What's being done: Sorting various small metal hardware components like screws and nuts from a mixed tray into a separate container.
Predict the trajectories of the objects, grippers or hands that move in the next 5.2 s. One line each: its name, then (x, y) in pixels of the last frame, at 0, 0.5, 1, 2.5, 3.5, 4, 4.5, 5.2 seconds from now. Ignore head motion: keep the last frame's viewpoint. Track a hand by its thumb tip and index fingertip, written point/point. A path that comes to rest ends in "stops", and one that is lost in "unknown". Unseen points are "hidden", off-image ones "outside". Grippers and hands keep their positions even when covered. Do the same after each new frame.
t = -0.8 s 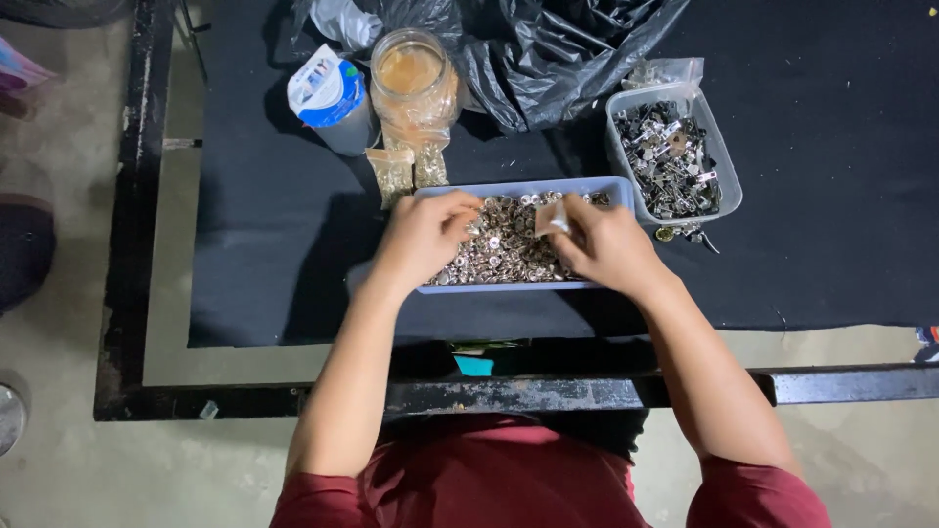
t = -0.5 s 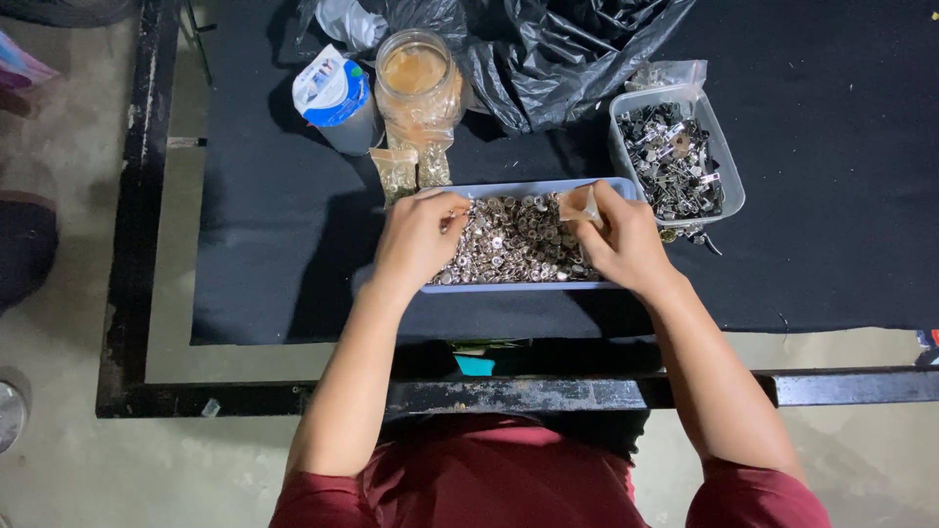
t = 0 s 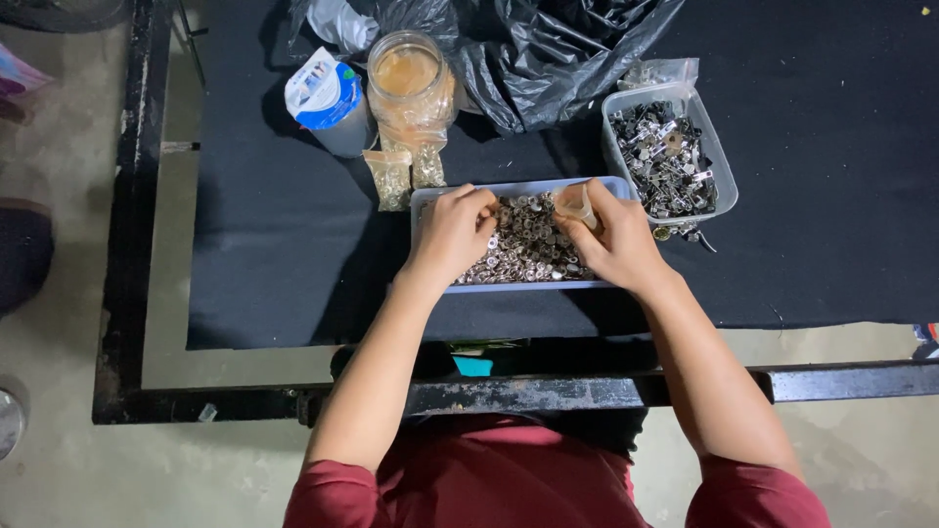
small clear plastic zip bag: (574, 204) (574, 204) (570, 205) (565, 207) (548, 223) (543, 229) (555, 219) (501, 204)
left hand: (488, 221)/(493, 215) (489, 214)/(506, 203) (496, 221)/(495, 207) (493, 234)/(494, 217) (508, 228)/(512, 222) (526, 226)/(527, 224) (542, 256)/(536, 193) (504, 211)/(507, 202)
right hand: (565, 220)/(571, 211) (557, 219)/(569, 218) (557, 220)/(570, 218) (550, 227)/(567, 220) (534, 245)/(570, 239) (527, 248)/(556, 245) (534, 237)/(546, 215) (523, 265)/(518, 232)

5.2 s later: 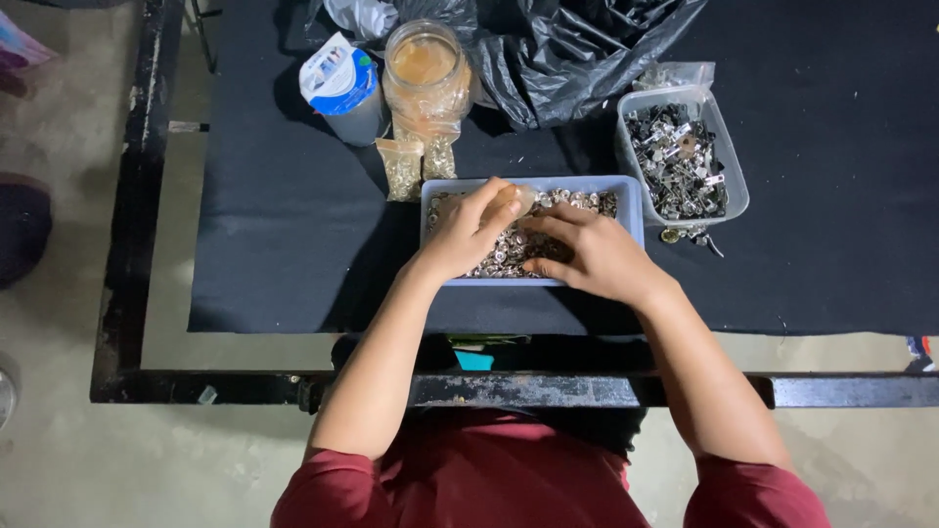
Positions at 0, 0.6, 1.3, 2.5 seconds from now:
small clear plastic zip bag: (512, 201) (517, 211) (519, 216) (529, 226)
left hand: (515, 208)/(519, 199) (520, 215)/(522, 211) (524, 223)/(527, 212) (536, 238)/(537, 224)
right hand: (533, 262)/(528, 229) (527, 258)/(526, 228) (553, 244)/(552, 233) (559, 229)/(555, 216)

